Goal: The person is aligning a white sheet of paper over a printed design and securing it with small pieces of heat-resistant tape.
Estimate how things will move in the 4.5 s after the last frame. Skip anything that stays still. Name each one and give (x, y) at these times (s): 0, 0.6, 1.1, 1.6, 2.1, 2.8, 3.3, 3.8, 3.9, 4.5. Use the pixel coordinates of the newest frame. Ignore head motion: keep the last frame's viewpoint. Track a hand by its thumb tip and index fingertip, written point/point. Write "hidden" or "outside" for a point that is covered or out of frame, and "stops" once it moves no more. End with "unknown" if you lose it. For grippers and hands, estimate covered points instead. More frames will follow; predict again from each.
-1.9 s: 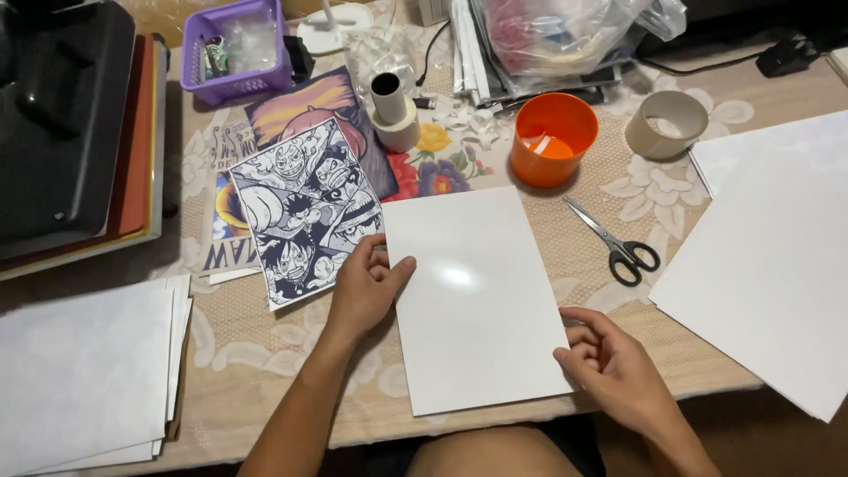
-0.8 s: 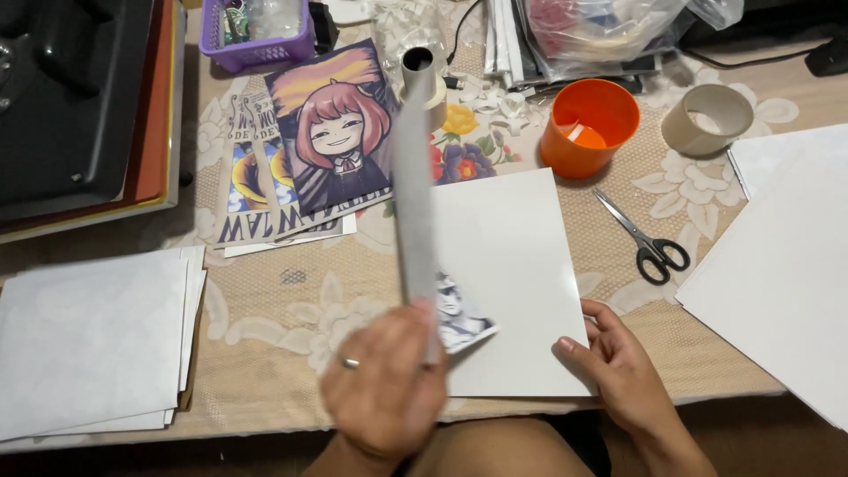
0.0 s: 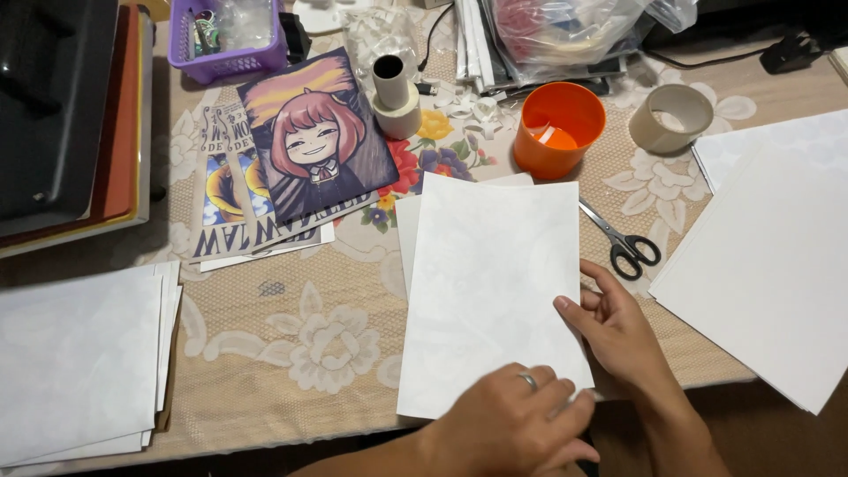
glossy white panel: (477, 285) (490, 287) (470, 302) (464, 291) (466, 293) hidden hidden hidden hidden hidden
manga print sheet with white back: (494, 294) (494, 286) (471, 292) (462, 286) (464, 288) (471, 292) stops
left hand: (603, 455)/(585, 397) (442, 277)/(397, 242) (411, 202)/(374, 148) (399, 206)/(389, 185) (396, 198)/(384, 174) (397, 205)/(397, 191) (399, 201)/(396, 187) (385, 197)/(397, 184) stops
right hand: (560, 303)/(563, 263) (554, 285)/(549, 259) (539, 288)/(536, 262) (519, 272)/(517, 260) (523, 275)/(520, 244) (521, 201)/(516, 166) (526, 199)/(522, 169) (539, 199)/(535, 173) stops

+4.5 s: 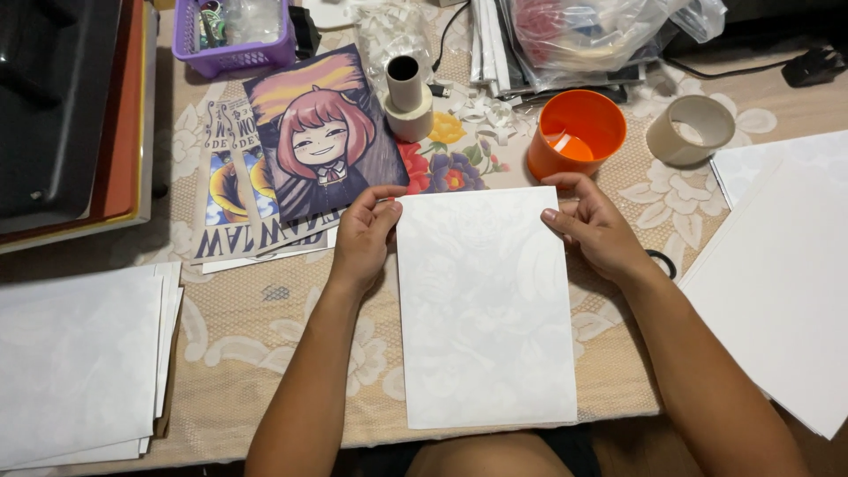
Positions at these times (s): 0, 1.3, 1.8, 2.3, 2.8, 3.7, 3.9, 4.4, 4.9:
manga print sheet with white back: (485, 305) (487, 306) (482, 313) (481, 313) (480, 316) (486, 323) stops
small white tape strip: hidden hidden hidden hidden (568, 121) (506, 201) (498, 214) (495, 209) (493, 190)
left hand: (395, 208)/(401, 195) (409, 205)/(410, 192) (409, 211)/(412, 198) (408, 213)/(403, 203) (411, 214)/(396, 207) (495, 202)/(503, 213) (493, 212)/(499, 219) (490, 212)/(498, 214) (476, 197)/(476, 210)
right hand: (553, 212)/(551, 182) (552, 209)/(555, 184) (585, 137)/(577, 129) (572, 123)/(575, 127) (574, 127)/(577, 115) (513, 189)/(504, 195) (503, 201)/(492, 209) (504, 201)/(498, 196) (506, 191)/(516, 184)

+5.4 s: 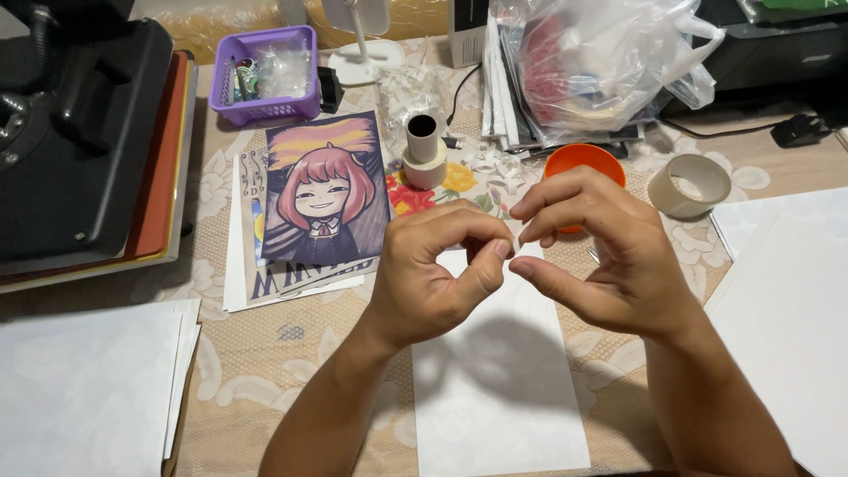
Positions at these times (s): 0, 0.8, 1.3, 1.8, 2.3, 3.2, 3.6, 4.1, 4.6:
manga print sheet with white back: (497, 368) (497, 368) (497, 368) (497, 368) (503, 357) (502, 351) (491, 352) (483, 351) (484, 350)
small white tape strip: (517, 245) (572, 252) hidden hidden hidden (599, 251) (476, 183) (441, 213) (442, 218)
left hand: (505, 243)/(507, 250) (474, 172)/(478, 179) (477, 248)/(464, 232) (468, 315)/(455, 248) (469, 315)/(457, 248) (435, 249)/(432, 231) (425, 246)/(415, 227) stops
right hand: (514, 265)/(527, 236) (595, 246)/(573, 257) (595, 231)/(558, 251) (605, 226)/(561, 248) (591, 230)/(549, 250) (613, 239)/(572, 244) (483, 183)/(480, 175) (449, 200)/(444, 205) (447, 204)/(446, 212)

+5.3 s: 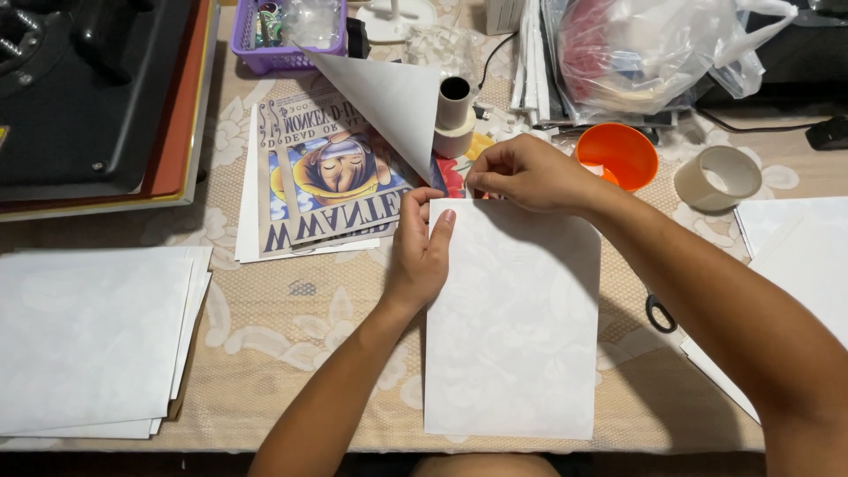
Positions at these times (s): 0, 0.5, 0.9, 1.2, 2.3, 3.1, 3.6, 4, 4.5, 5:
small white tape strip: hidden hidden hidden hidden hidden hidden (608, 151) (617, 152) (604, 204) (607, 254)
left hand: (444, 213)/(439, 199) (450, 213)/(445, 198) (449, 212)/(444, 197) (448, 212)/(441, 195) (429, 215)/(421, 200) (429, 215)/(416, 201) (432, 217)/(415, 203) (470, 220)/(463, 203) (589, 222)/(588, 205) (590, 263)/(601, 256)
right hand: (473, 181)/(469, 192) (474, 168)/(466, 184) (468, 202)/(455, 180) (467, 210)/(454, 181) (562, 124)/(556, 100) (609, 181)/(602, 173) (622, 154)/(625, 142) (625, 155)/(626, 143) (616, 195)/(615, 206) (619, 241)/(613, 254)

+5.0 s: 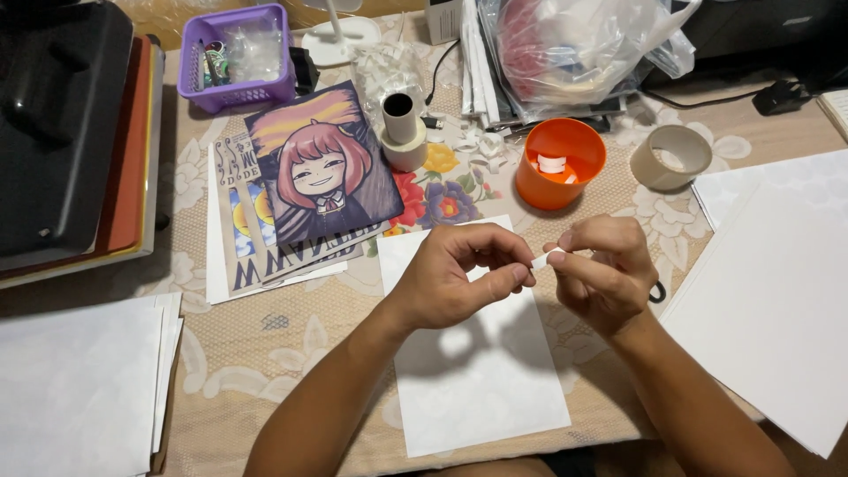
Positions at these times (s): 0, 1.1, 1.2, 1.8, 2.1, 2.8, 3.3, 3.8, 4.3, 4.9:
small white tape strip: (543, 260) (539, 240) (551, 242) (539, 267) (528, 278) (528, 272) (527, 268) (578, 233) (574, 247) (570, 261)
left hand: (525, 272)/(536, 263) (516, 252)/(520, 250) (528, 253)/(531, 252) (530, 262)/(534, 263) (533, 276)/(525, 279) (525, 275)/(526, 275) (524, 263)/(524, 270) (482, 213)/(480, 217) (470, 139)/(468, 149) (466, 287)/(450, 221)
right hand: (555, 245)/(551, 258) (553, 260)/(577, 223) (546, 258)/(572, 227) (547, 268)/(563, 261) (533, 276)/(546, 272) (537, 267)/(538, 265) (526, 273)/(530, 254) (601, 217)/(584, 220) (583, 269)/(546, 281) (580, 249)/(537, 271)

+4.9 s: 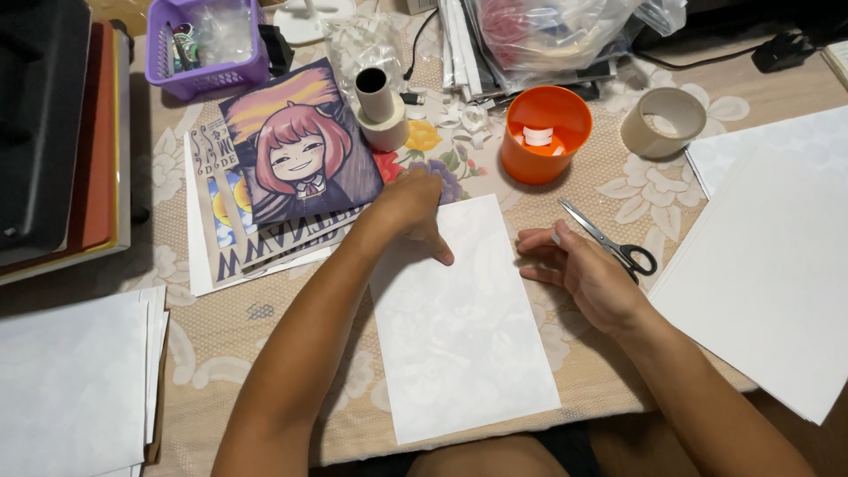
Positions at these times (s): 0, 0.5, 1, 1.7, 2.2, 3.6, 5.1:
manga print sheet with white back: (460, 318) (463, 314) (454, 317) (451, 318) (453, 317) (450, 311) (490, 310)
small white tape strip: (555, 237) (523, 190) (476, 171) (472, 183) (467, 185) hidden hidden
left hand: (449, 268)/(433, 201) (455, 258)/(448, 203) (459, 222)/(455, 197) (456, 222)/(453, 194) (459, 225)/(455, 197) (388, 224)/(402, 187) (403, 314)/(388, 265)
right hand: (564, 224)/(522, 248) (530, 188)/(518, 189) (479, 158)/(470, 152) (473, 171)/(464, 172) (471, 183)/(458, 160) (499, 201)/(483, 151) (493, 202)/(473, 178)

